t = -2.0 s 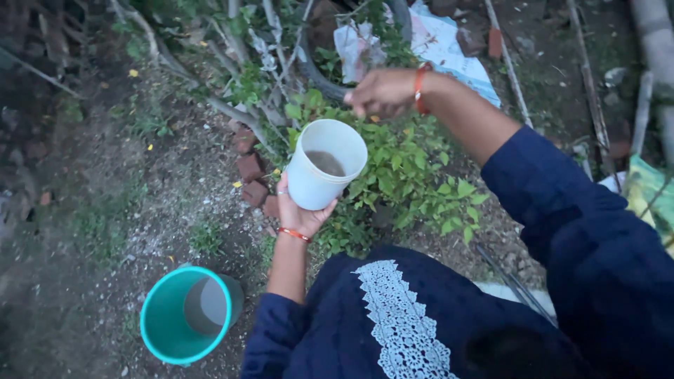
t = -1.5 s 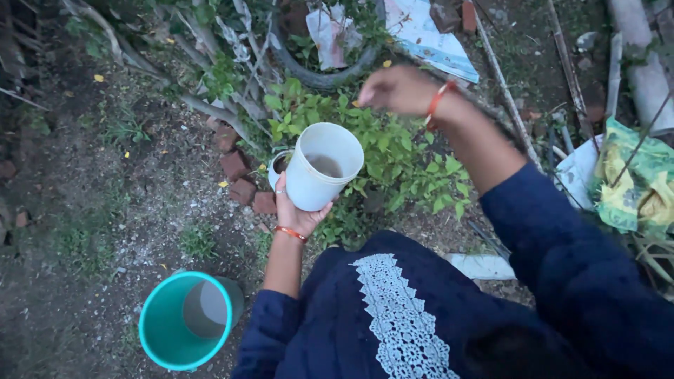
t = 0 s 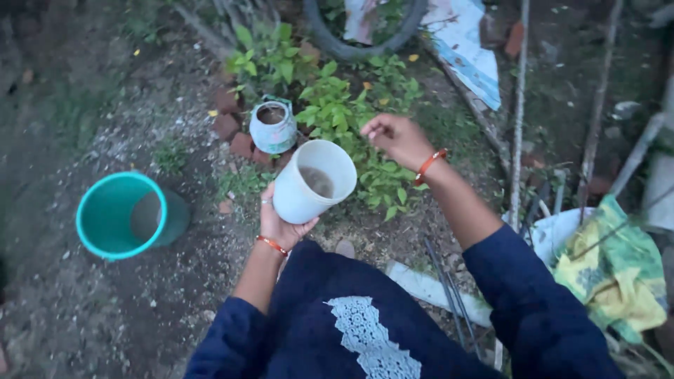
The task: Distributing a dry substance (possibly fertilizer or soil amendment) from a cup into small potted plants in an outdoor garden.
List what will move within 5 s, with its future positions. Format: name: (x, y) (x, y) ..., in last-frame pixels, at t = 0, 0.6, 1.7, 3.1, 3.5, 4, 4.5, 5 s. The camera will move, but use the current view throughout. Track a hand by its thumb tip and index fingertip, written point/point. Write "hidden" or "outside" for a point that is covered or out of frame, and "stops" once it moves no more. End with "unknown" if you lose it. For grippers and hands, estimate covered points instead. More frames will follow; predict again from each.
white plastic cup: (315, 181) (323, 167) (317, 204) (348, 225) (381, 225) (363, 215) (372, 212) (374, 216)
left hand: (272, 181)/(305, 179) (283, 160)/(318, 168) (277, 186)/(314, 198) (306, 244)/(337, 224) (341, 234)/(371, 221) (321, 231)/(350, 216) (330, 223)/(355, 214) (333, 227)/(362, 218)
right hand: (370, 134)/(365, 135) (317, 164)/(329, 171) (301, 219)/(300, 209) (417, 173)/(413, 174) (372, 239)/(359, 232) (401, 196)/(419, 197) (428, 189)/(450, 196) (443, 187)/(446, 201)

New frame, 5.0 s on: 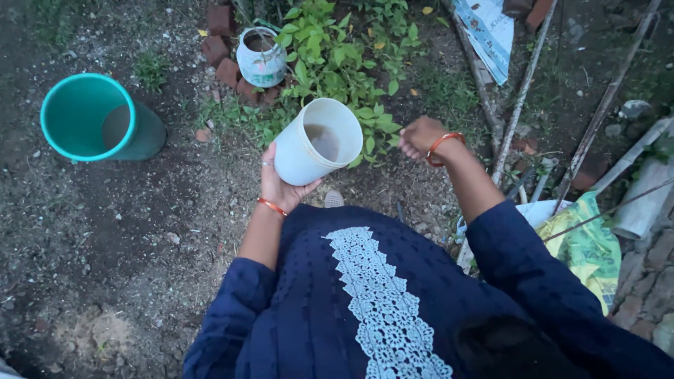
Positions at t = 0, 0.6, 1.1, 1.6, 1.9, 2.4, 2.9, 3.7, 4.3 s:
white plastic cup: (317, 142) (346, 141) (333, 133) (300, 122) (298, 104) (321, 102) (296, 94) (352, 123) (384, 111)
left hand: (269, 142)/(306, 143) (302, 135)/(336, 140) (285, 135)/(326, 134) (252, 126)/(296, 124) (251, 105)/(287, 105) (276, 89)/(311, 102) (250, 98)/(291, 98) (310, 139)/(340, 124) (343, 114)/(373, 111)
right hand: (401, 132)/(401, 146) (349, 170)/(336, 159) (363, 111)/(389, 126) (369, 86)/(378, 104) (351, 66)/(350, 69) (317, 123)/(313, 111) (341, 63)/(363, 74) (393, 79)/(415, 84) (380, 130)/(373, 123)

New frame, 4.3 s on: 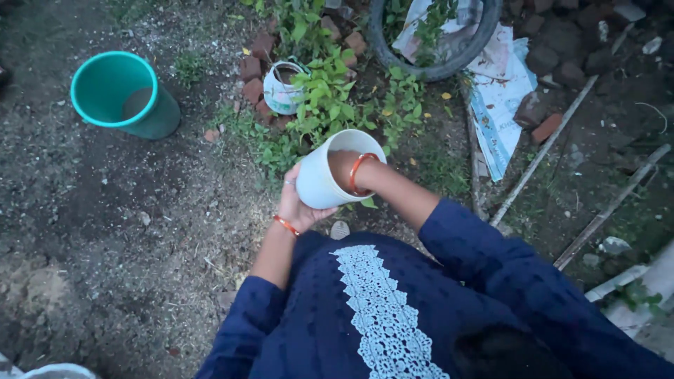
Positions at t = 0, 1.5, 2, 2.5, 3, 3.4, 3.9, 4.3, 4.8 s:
white plastic cup: (336, 171) (354, 145) (361, 139) (343, 140) (330, 146) (305, 153) (304, 146) (323, 152) (331, 148)
left hand: (297, 162)/(328, 168) (312, 139)/(344, 144) (320, 134)/(353, 138) (299, 134)/(332, 137) (285, 151)/(322, 144) (263, 163)/(303, 154) (258, 159)/(297, 152) (276, 157)/(311, 153) (287, 148)/(325, 146)
right hand: (336, 186)/(333, 177) (345, 169)/(341, 163) (397, 88)/(416, 103) (379, 99)/(390, 110) (319, 159)/(323, 153) (309, 163)/(316, 168) (368, 98)/(381, 103) (349, 112)/(345, 117) (327, 158)/(330, 164)

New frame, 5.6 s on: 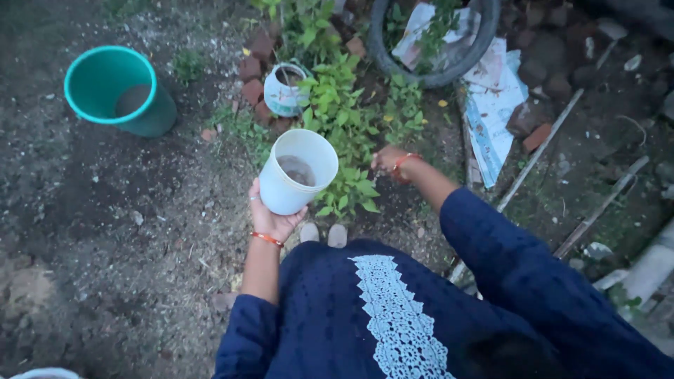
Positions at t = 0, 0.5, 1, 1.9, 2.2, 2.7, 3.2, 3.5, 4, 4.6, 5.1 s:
white plastic cup: (297, 172) (318, 179) (293, 174) (297, 168) (309, 161) (304, 158) (374, 138) (416, 136) (402, 158) (425, 160) (387, 166)
left hand: (253, 179)/(287, 171) (279, 174)/(310, 175) (250, 175)/(284, 172) (254, 167)/(286, 166) (268, 156)/(303, 161) (259, 157)/(293, 154) (339, 139)/(365, 139) (383, 142)/(401, 140) (374, 177)/(398, 162) (394, 171)/(413, 162) (350, 180)/(372, 171)
right hand: (373, 165)/(372, 167) (322, 187)/(319, 188) (332, 106)/(346, 115) (293, 183)/(287, 172) (311, 178)/(311, 176) (375, 79)/(381, 87) (381, 144)/(376, 144) (416, 153)/(403, 153) (457, 58)/(456, 67) (435, 170)/(423, 167) (414, 117)/(437, 116)

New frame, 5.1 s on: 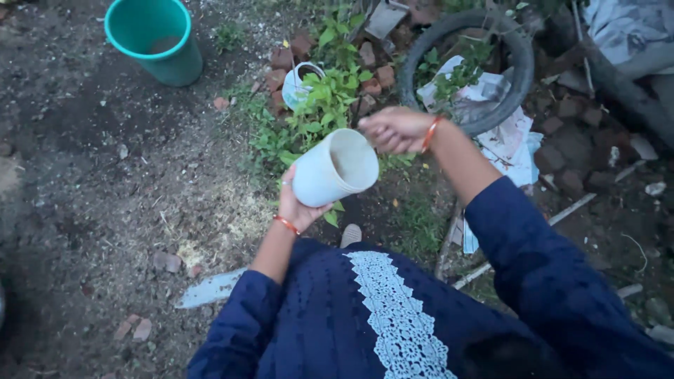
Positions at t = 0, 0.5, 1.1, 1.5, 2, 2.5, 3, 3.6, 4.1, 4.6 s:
white plastic cup: (334, 168) (315, 162) (390, 143) (379, 131) (385, 134) (393, 133) (389, 132) (434, 148) (397, 142) (407, 145)
left hand: (289, 166)/(319, 169) (273, 159)/(307, 162) (351, 130)/(375, 143) (339, 131)/(365, 136) (346, 133)/(371, 138) (354, 133)/(380, 137) (346, 135)/(374, 138) (396, 133)/(415, 146) (356, 136)/(388, 145) (369, 133)/(391, 146)
right hand: (363, 122)/(385, 129) (451, 58)/(443, 73) (389, 154)/(382, 154) (448, 75)/(451, 85) (424, 96)/(414, 96) (402, 139)/(398, 147) (481, 71)/(482, 82) (417, 172)/(407, 158) (505, 90)/(500, 101) (418, 145)/(410, 143)

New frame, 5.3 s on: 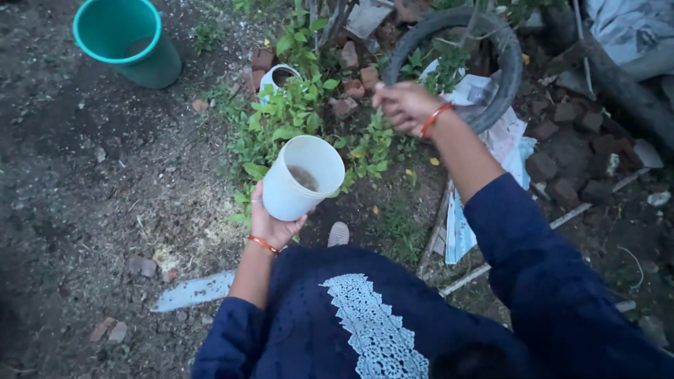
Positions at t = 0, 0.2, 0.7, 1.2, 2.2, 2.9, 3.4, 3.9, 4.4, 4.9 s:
white plastic cup: (302, 178) (303, 177) (331, 171) (306, 166) (289, 166) (233, 149) (239, 143) (207, 140) (207, 142) (238, 149)
left hand: (258, 179)/(298, 178) (257, 180)/(296, 178) (289, 168)/(320, 172) (261, 173)/(294, 171) (242, 173)/(275, 169) (181, 160)/(224, 152) (184, 145)/(231, 144) (152, 154)/(198, 145) (152, 153)/(200, 147) (182, 148)/(225, 145)
right hand: (378, 88)/(381, 105) (419, 45)/(410, 57) (337, 164)/(326, 160) (321, 115)/(336, 128) (270, 181)/(263, 189) (310, 74)/(307, 77) (247, 165)/(239, 161) (212, 82)/(228, 97) (239, 90)/(228, 86) (264, 178)/(248, 168)

